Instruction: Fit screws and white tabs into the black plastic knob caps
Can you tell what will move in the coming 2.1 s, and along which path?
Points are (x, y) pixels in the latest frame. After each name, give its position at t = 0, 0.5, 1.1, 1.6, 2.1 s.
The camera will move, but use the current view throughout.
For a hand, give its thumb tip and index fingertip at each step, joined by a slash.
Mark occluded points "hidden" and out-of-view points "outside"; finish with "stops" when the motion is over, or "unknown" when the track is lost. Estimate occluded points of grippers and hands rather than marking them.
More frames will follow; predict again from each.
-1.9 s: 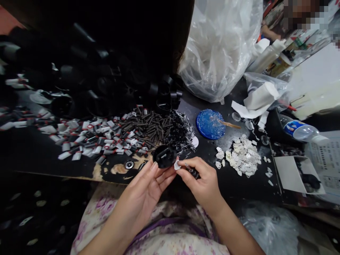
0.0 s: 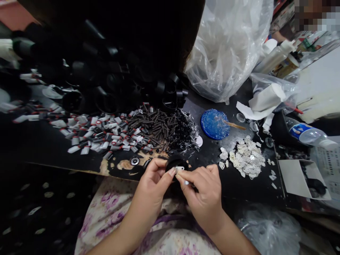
black plastic knob cap: hidden hidden (140, 165) (122, 150) (125, 150)
small metal hand tool: (191, 185) (165, 172) (160, 169) (150, 148) (157, 150)
left hand: (177, 164)/(171, 165) (31, 187)/(29, 172) (136, 167)/(129, 144) (119, 146)/(121, 140) (123, 148)/(129, 141)
right hand: (181, 174)/(177, 175) (155, 179)/(142, 176) (142, 177)/(148, 161) (149, 144)/(152, 143) (146, 151)/(148, 152)

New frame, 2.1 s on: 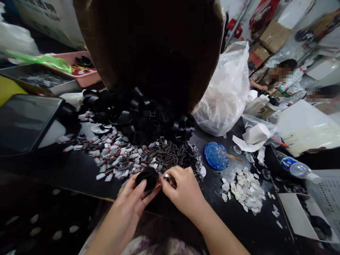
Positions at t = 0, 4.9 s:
small metal hand tool: (170, 180) (212, 198)
right hand: (161, 181)/(163, 182) (201, 195)/(202, 195)

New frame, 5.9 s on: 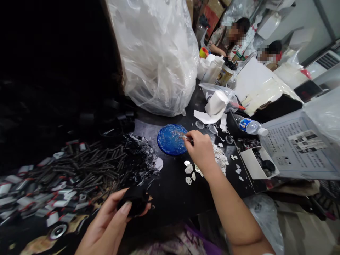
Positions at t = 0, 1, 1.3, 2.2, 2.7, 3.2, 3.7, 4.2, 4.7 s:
black plastic knob cap: (133, 200) (136, 196) (135, 207) hidden hidden (97, 221) (100, 228) (100, 242) (95, 231)
small metal hand tool: (188, 139) (167, 190) (168, 199) hidden hidden (146, 213) (130, 232) (135, 234) (130, 224)
white and red insert: (182, 136) (146, 189) (148, 200) hidden hidden hidden hidden hidden hidden
left hand: (131, 198)/(130, 189) (130, 199)/(132, 186) (131, 204)/(139, 192) unknown
right hand: (184, 138)/(184, 139) (152, 189)/(151, 192) (143, 217)/(144, 198) unknown

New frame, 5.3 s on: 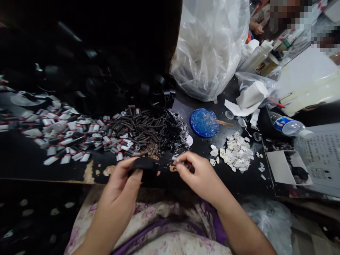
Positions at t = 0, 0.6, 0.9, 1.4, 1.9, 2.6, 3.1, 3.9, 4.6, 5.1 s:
black plastic knob cap: (153, 167) (156, 162) (158, 164) (166, 163) (169, 170) (165, 162) (166, 164) (169, 174) (156, 181) hidden
small metal hand tool: (186, 165) (182, 164) (183, 167) (182, 173) (177, 174) (185, 170) (179, 179) (182, 190) (171, 189) (167, 178)
flat white tab: hidden hidden hidden hidden hidden (176, 169) (171, 170) (171, 175) (158, 182) hidden
right hand: (177, 168)/(174, 170) (175, 161)/(175, 164) (174, 165)/(173, 167) (176, 167)/(173, 171) (176, 170)/(173, 174) (177, 174)/(177, 171) (178, 173)/(171, 174) (177, 179)/(173, 183) (159, 189)/(154, 194) unknown

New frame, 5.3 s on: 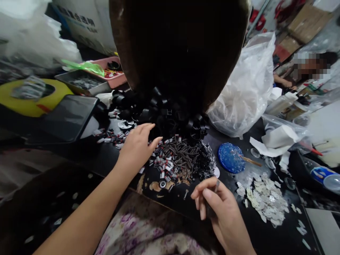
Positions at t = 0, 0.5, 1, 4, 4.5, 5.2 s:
black plastic knob cap: hidden (172, 185) (152, 173) hidden (201, 180) (201, 202)
small metal hand tool: (212, 198) (189, 188) (183, 168) (256, 166) (232, 183) (227, 201)
white and red insert: hidden hidden hidden (244, 160) (213, 176) hidden
left hand: (162, 136)/(157, 122) (167, 190)/(168, 175) (153, 174)/(152, 168) unknown
right hand: (203, 187)/(197, 190) (177, 186)/(179, 185) (170, 169)/(170, 169) (248, 162)/(248, 164) (219, 176)/(220, 180) (212, 200)/(207, 201)

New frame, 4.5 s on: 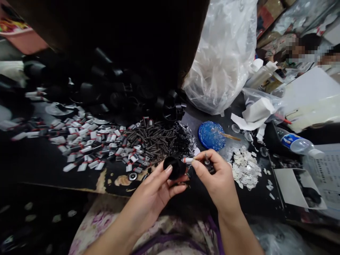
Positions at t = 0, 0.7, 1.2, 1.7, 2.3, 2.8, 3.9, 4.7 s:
black plastic knob cap: (175, 167) (174, 192) (149, 177) (151, 173) (158, 184) (156, 181) hidden (166, 174)
small metal hand tool: (209, 166) (203, 186) (174, 164) (179, 176) (180, 183) (178, 180) (200, 168) (191, 182)
left hand: (177, 166)/(178, 161) (172, 185)/(175, 179) (148, 174)/(152, 168) (150, 171)/(153, 165) (158, 179)/(160, 171) (156, 173)/(161, 171) unknown
right hand: (194, 161)/(195, 164) (185, 189)/(181, 189) (174, 164)/(174, 165) (171, 175)/(169, 174) (169, 180)/(170, 181) (171, 185)/(168, 179) (195, 170)/(190, 170) (182, 177)/(180, 179)

